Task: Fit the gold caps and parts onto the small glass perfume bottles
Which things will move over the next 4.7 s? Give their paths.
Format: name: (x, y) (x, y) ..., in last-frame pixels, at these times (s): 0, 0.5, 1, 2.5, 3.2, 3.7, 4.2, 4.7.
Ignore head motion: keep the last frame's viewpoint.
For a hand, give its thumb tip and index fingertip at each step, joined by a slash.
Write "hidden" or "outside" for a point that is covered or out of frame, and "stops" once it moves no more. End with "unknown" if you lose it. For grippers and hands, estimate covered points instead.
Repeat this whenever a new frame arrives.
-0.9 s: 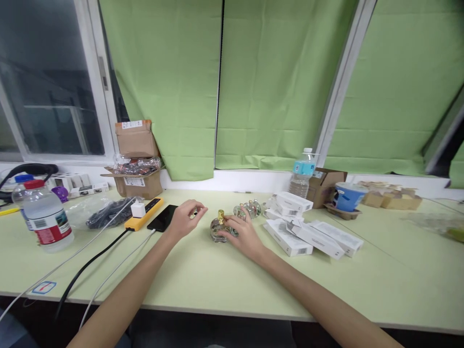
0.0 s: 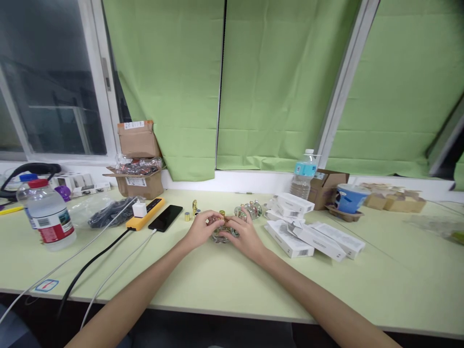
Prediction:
left hand: (223, 221)/(225, 220) (226, 222)/(226, 221) (195, 205)/(194, 204) (221, 218)/(224, 210) (223, 219)/(222, 214) (223, 216)/(219, 210) (202, 201)/(202, 199) (188, 205)/(186, 204)

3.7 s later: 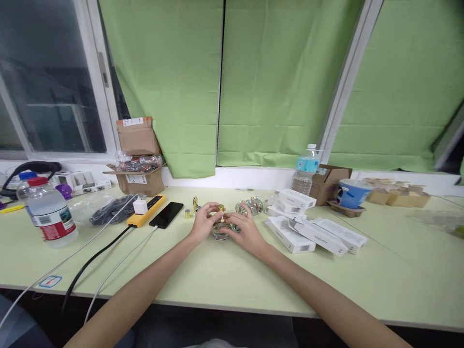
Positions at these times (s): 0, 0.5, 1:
left hand: (224, 213)/(220, 206) (203, 198)/(203, 196) (188, 202)/(186, 201)

